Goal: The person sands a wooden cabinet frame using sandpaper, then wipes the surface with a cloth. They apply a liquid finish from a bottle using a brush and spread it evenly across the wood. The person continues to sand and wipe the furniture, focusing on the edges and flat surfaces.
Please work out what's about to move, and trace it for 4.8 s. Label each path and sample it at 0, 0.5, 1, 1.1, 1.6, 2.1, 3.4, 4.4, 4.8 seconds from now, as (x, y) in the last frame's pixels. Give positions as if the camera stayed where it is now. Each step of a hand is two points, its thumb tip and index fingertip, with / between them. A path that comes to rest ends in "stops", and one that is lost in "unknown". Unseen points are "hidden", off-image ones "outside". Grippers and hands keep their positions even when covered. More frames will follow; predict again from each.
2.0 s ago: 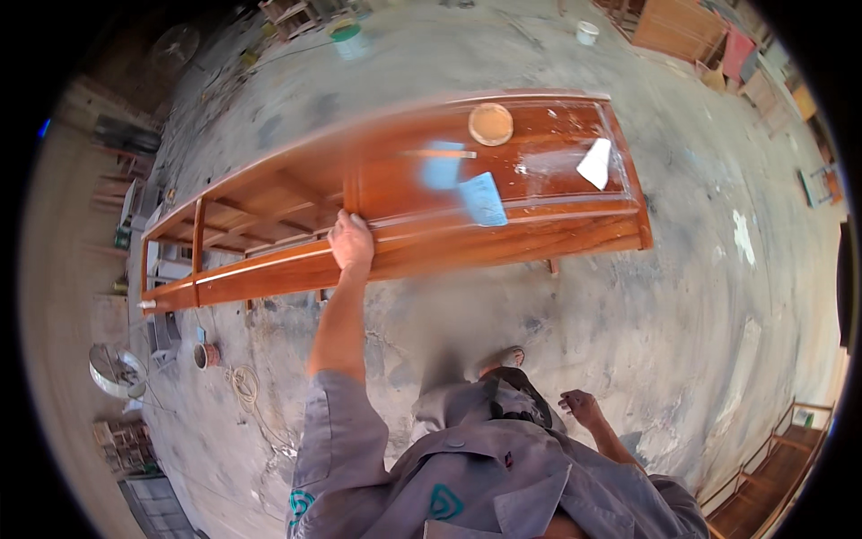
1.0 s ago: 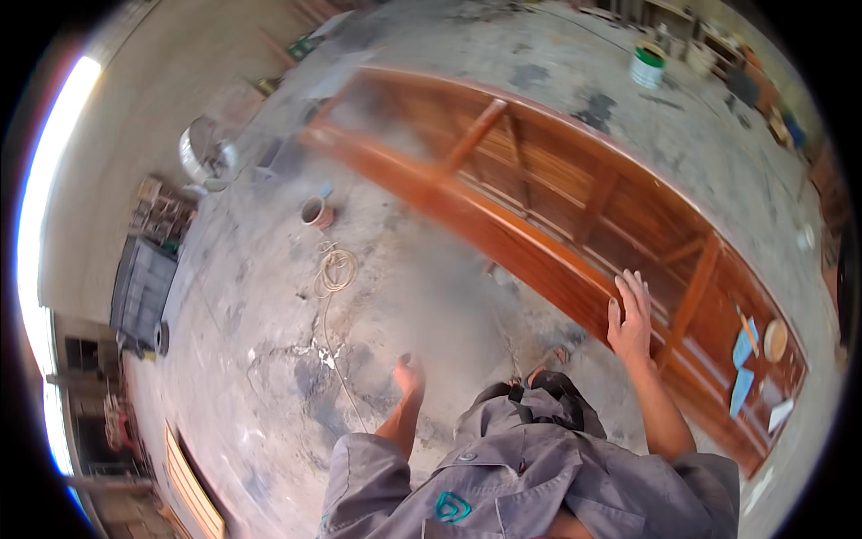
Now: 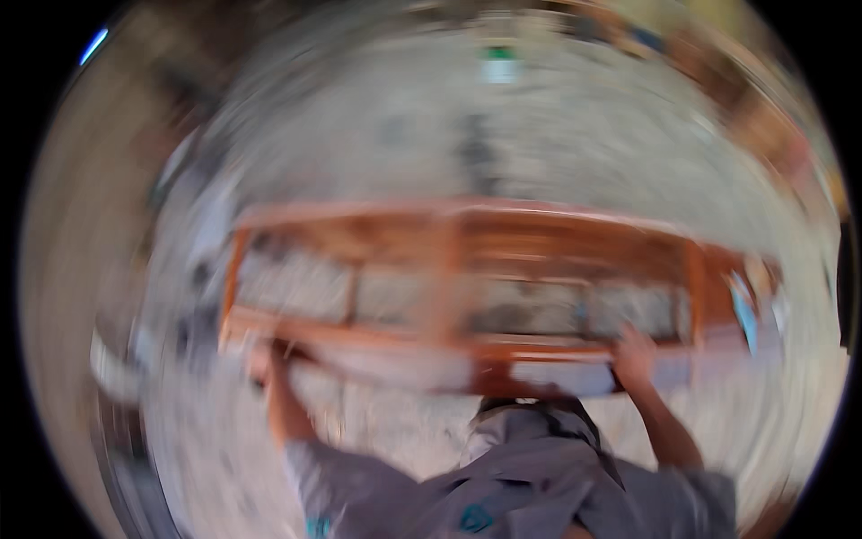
small white glue bottle: hidden (420, 291) (682, 351) (689, 357) (698, 338) (670, 340) (676, 344) (680, 338) (658, 332)
orange-handled scraper knife: (747, 308) (747, 308) (732, 296) (728, 299) (743, 287) (763, 282) (718, 295) (715, 295) (720, 289)
left hand: (266, 322)/(253, 327) (391, 280)/(381, 265) (637, 356)/(634, 334) (653, 363)/(649, 343) (671, 350)/(665, 331) (665, 349)/(654, 331) (686, 339)/(670, 340) (693, 330)/(681, 334) (660, 337)/(652, 334)
right hand: (614, 354)/(616, 346) (620, 359)/(622, 344) (734, 313)/(737, 299) (733, 311)/(734, 300) (745, 300)/(745, 293) (756, 282)/(748, 267) (708, 296)/(699, 300) (704, 296)/(697, 300) (706, 290)/(697, 292)

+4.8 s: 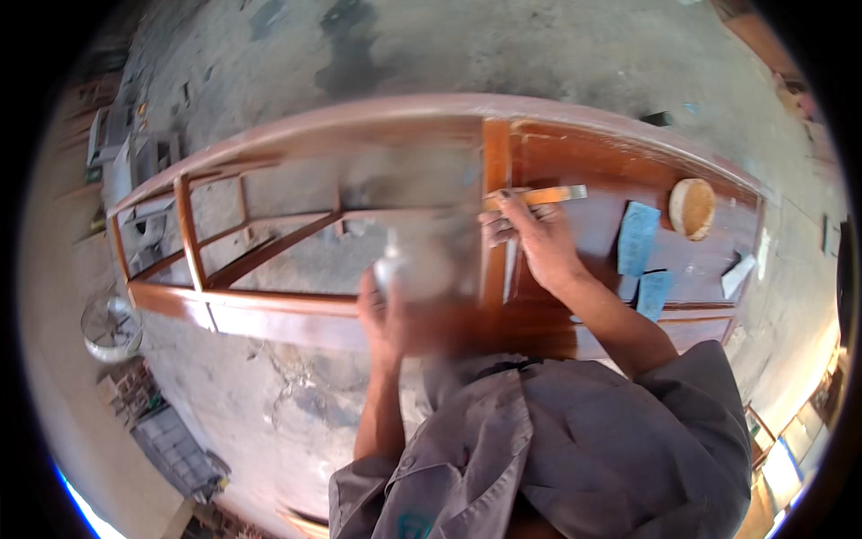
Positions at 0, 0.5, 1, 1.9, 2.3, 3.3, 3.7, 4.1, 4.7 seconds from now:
small white glue bottle: (391, 269) (339, 271) stops
orange-handled scraper knife: (536, 197) (605, 164) (609, 162) (606, 162) (604, 161) (605, 171) (590, 175) stops
left hand: (396, 276)/(392, 267) (341, 272)/(329, 264) stops
right hand: (504, 197)/(490, 198) (602, 155)/(586, 154) (603, 151)/(586, 151) (600, 152)/(584, 149) (596, 150)/(581, 149) (606, 163)/(589, 150) (587, 165)/(572, 156) stops

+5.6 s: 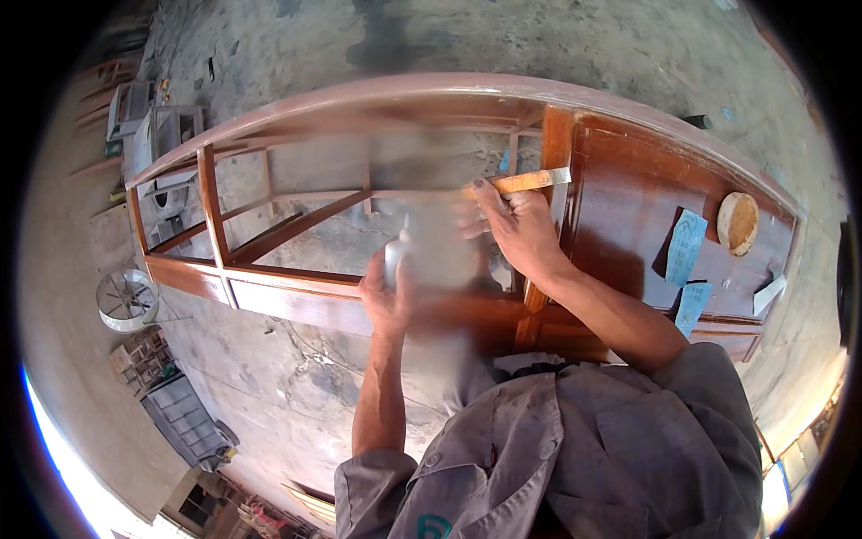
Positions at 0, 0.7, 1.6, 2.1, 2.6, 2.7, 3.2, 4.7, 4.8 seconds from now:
small white glue bottle: (399, 259) (400, 258) (393, 245) (387, 247) (385, 250) (386, 250) (384, 250) (377, 234) (387, 232)
orange-handled scraper knife: (512, 183) (507, 184) (516, 163) (659, 177) (647, 180) (647, 181) (641, 181) (663, 265) (661, 275)
left hand: (406, 257)/(397, 243) (409, 252)/(399, 242) (399, 248)/(385, 240) (389, 252)/(382, 242) (388, 253)/(377, 243) (388, 254)/(377, 243) (388, 252)/(377, 243) (382, 241)/(368, 223) (391, 241)/(377, 223)
right hand: (477, 183)/(467, 199) (476, 183)/(463, 199) (533, 155)/(504, 157) (655, 169)/(642, 155) (635, 167)/(625, 154) (634, 168)/(624, 154) (627, 170)/(619, 154) (643, 273)/(628, 265) (647, 287)/(634, 275)

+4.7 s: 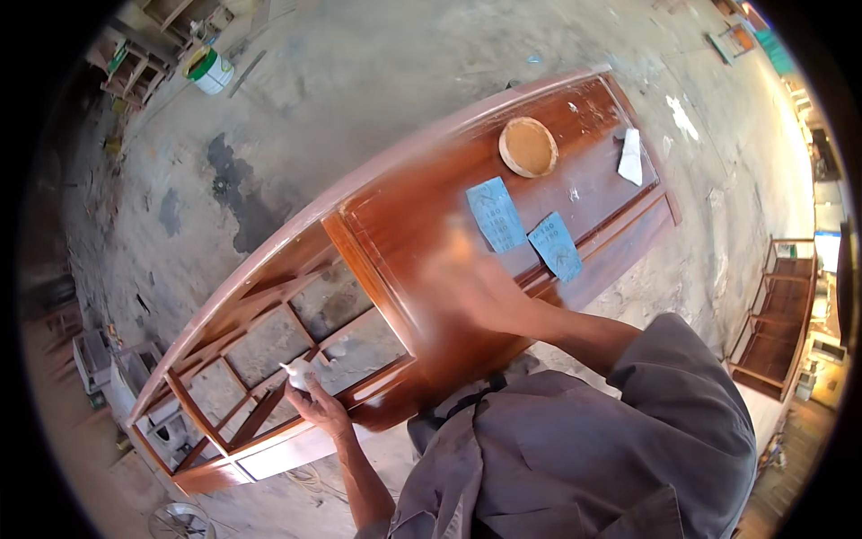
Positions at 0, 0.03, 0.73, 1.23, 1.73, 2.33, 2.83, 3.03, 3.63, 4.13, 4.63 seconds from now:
small white glue bottle: (300, 375) (304, 370) (525, 131) (518, 122) stops
orange-handled scraper knife: (458, 249) (463, 257) (607, 270) (625, 199) (601, 218) (559, 250) (499, 278) (482, 285) (466, 251) (458, 282) (355, 83)
folded white sandpaper with blue backing: (630, 158) (630, 158) (630, 158) (630, 158) (582, 208) (507, 281) (485, 300) (481, 310) (468, 291) (453, 297) (391, 271)
left hand: (306, 377)/(293, 371) (310, 374)/(296, 368) (523, 139)/(507, 126) (515, 168)/(499, 167) (564, 262)/(553, 252) (535, 289)/(519, 282) (508, 316)/(486, 301) (486, 323)/(477, 309) (431, 307)/(423, 288) (451, 320)/(420, 282) (383, 267)/(356, 247)
right hand: (443, 270)/(431, 275) (457, 276)/(443, 277) (609, 284)/(612, 272) (629, 213)/(634, 202) (615, 161)/(627, 146) (561, 283)/(551, 272) (498, 300)/(508, 310) (484, 312)/(492, 318) (466, 276)/(482, 272) (451, 297)/(458, 290) (327, 107)/(341, 147)

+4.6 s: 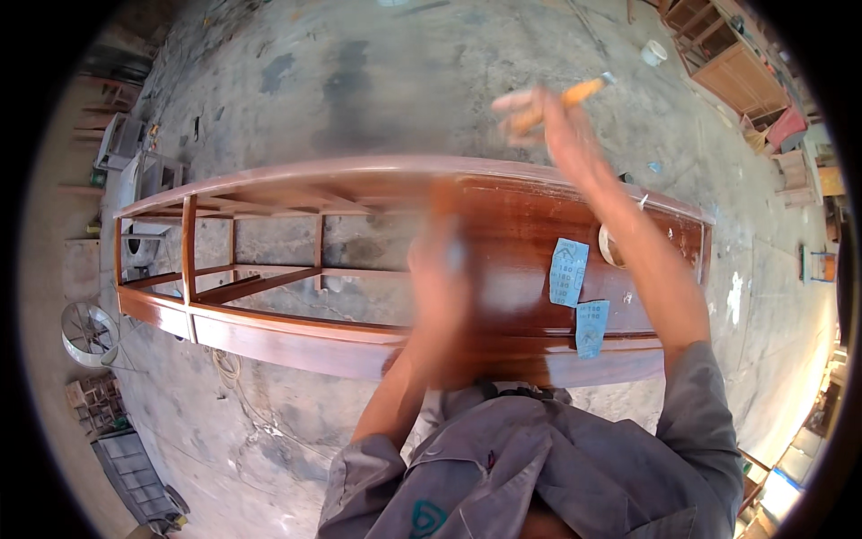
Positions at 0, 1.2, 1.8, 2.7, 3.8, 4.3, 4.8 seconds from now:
orange-handled scraper knife: (559, 102) (538, 127) (537, 123) (539, 125) (547, 127) (544, 122) (509, 162)
folded white sandpaper with blue backing: (454, 255) (467, 238) (469, 214) (471, 240) (471, 292) (470, 339) (338, 126)
left hand: (461, 248)/(452, 216) (466, 224)/(461, 189) (465, 222)/(465, 181) (473, 224)/(461, 193) (459, 283)/(458, 236) (462, 317)/(458, 273) (346, 138)/(340, 119)
right hand: (527, 101)/(510, 136) (531, 124)/(538, 131) (532, 125)/(538, 132) (532, 126)/(539, 131) (535, 123)/(542, 129) (535, 123)/(541, 129) (511, 179)/(513, 162)

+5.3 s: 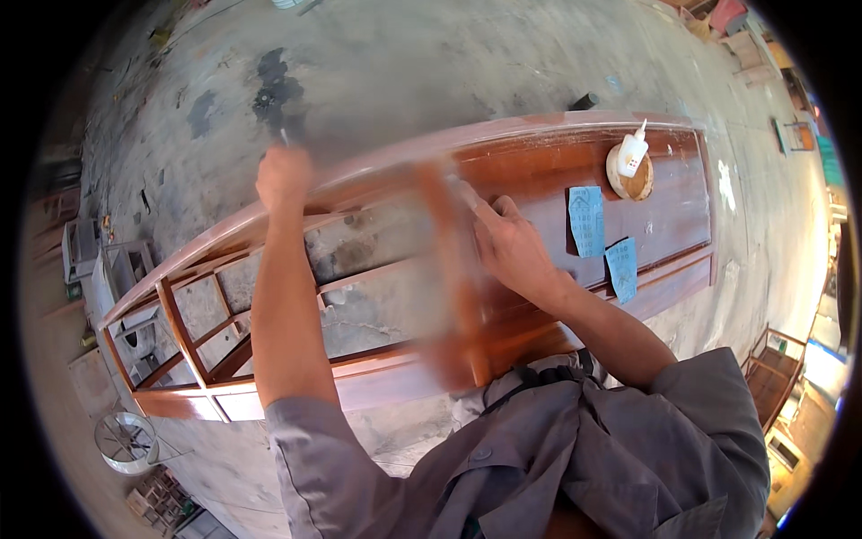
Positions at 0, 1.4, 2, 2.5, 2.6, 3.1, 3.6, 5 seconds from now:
orange-handled scraper knife: (467, 195) (463, 188) (464, 186) (471, 157) (466, 155) (460, 154) (479, 172) (714, 286)
folded white sandpaper with blue backing: (284, 137) (285, 141) (289, 139) (292, 138) (291, 138) (292, 139) (287, 142) (570, 360)
left hand: (292, 149)/(286, 155) (295, 144)/(285, 156) (295, 148)/(288, 155) (296, 147)/(289, 152) (297, 148)/(289, 153) (297, 144)/(289, 152) (293, 148)/(281, 147) (551, 356)/(551, 351)
right hand: (479, 232)/(465, 186) (473, 230)/(463, 185) (494, 217)/(463, 175) (507, 167)/(467, 161) (504, 165)/(463, 160) (502, 163)/(461, 159) (502, 197)/(466, 181) (580, 344)/(573, 341)

